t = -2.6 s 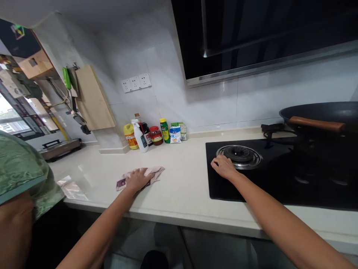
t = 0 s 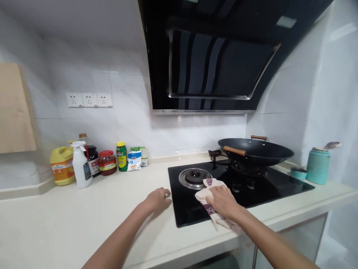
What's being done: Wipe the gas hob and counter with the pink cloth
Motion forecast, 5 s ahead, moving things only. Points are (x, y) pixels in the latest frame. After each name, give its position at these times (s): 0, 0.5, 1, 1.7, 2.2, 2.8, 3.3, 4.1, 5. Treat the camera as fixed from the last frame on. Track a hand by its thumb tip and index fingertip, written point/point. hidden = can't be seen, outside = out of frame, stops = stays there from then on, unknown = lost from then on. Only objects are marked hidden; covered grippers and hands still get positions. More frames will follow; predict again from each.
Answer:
pink cloth with purple print: (215, 201) (219, 182) (205, 167) (174, 176) (198, 194) (248, 200) (274, 189) (244, 174) (236, 175)
left hand: (169, 200)/(170, 196) (171, 203)/(172, 203) (173, 209)/(171, 207) (167, 198)/(168, 206) (163, 192)/(165, 194) (166, 195)/(167, 198) (168, 197)/(169, 199) stops
right hand: (208, 197)/(211, 194) (211, 179)/(213, 178) (197, 165)/(201, 165) (168, 180)/(168, 176) (191, 204)/(189, 195) (248, 201)/(244, 197) (267, 182)/(270, 182) (237, 180)/(237, 182) (247, 186)/(240, 180)

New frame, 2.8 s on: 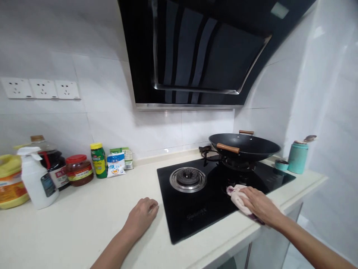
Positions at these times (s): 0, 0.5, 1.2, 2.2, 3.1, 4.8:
pink cloth with purple print: (242, 199) (263, 184) (236, 172) (228, 173) (224, 178) (221, 207)
right hand: (243, 200)/(237, 195) (257, 177)/(259, 176) (230, 178)/(229, 180) (239, 183)/(232, 177) (236, 184)/(230, 177) (220, 209)/(219, 199)

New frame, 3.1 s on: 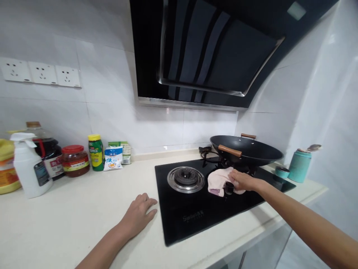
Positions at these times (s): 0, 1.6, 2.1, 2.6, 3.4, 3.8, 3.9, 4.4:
pink cloth with purple print: (222, 181) (219, 211) (235, 193) (246, 181) (206, 172) (191, 168) (185, 167) (158, 179)
left hand: (153, 209)/(157, 205) (154, 209)/(156, 205) (155, 208)/(157, 204) (155, 208)/(159, 204) (154, 210)/(159, 206) (155, 212)/(159, 208) (156, 212)/(159, 210) (148, 200)/(152, 199)
right hand: (234, 188)/(229, 180) (217, 212)/(217, 202) unknown

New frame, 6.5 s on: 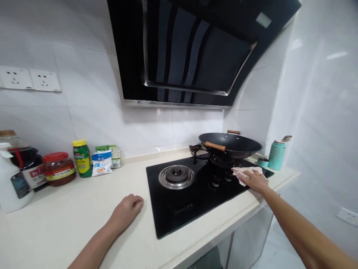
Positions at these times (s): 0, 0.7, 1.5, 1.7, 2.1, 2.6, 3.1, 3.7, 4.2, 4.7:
pink cloth with purple print: (241, 213) (179, 227) (190, 203) (185, 198) (199, 176) (184, 194) outside (199, 219) (230, 197) (180, 198)
left hand: (142, 202)/(143, 204) (143, 205)/(145, 205) (142, 205)/(144, 205) (143, 206)/(145, 207) (143, 205)/(146, 207) (147, 206)/(147, 210) (136, 194)/(138, 197) (141, 196)/(141, 200) (143, 200)/(143, 203) (145, 203)/(146, 207)

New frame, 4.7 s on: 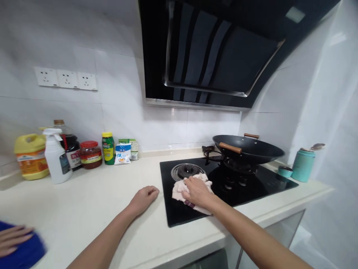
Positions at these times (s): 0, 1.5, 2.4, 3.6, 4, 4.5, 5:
pink cloth with purple print: (191, 193) (163, 171) (165, 188) (157, 169) (159, 204) (140, 196) (150, 167)
left hand: (159, 191)/(159, 195) (172, 173)/(168, 167) (174, 194)/(171, 187) (161, 174)/(161, 170) (165, 221)/(162, 204) (141, 206)/(142, 193) (159, 167)/(155, 164)
right hand: (184, 192)/(186, 187) (152, 197)/(157, 194) (170, 171)/(172, 173) (167, 178)/(168, 176) (172, 177)/(173, 179) (171, 178)/(172, 180) (163, 187)/(165, 188)

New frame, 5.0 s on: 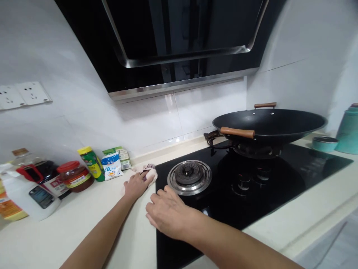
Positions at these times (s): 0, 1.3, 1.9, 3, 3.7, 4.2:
pink cloth with purple print: (141, 178) hidden (150, 179) (160, 231) (148, 241) (159, 210)
right hand: (148, 216)/(153, 213) (166, 187)/(168, 187) (158, 193)/(160, 191) (159, 194)/(165, 199) (146, 263)/(141, 246) (148, 225)/(150, 210)

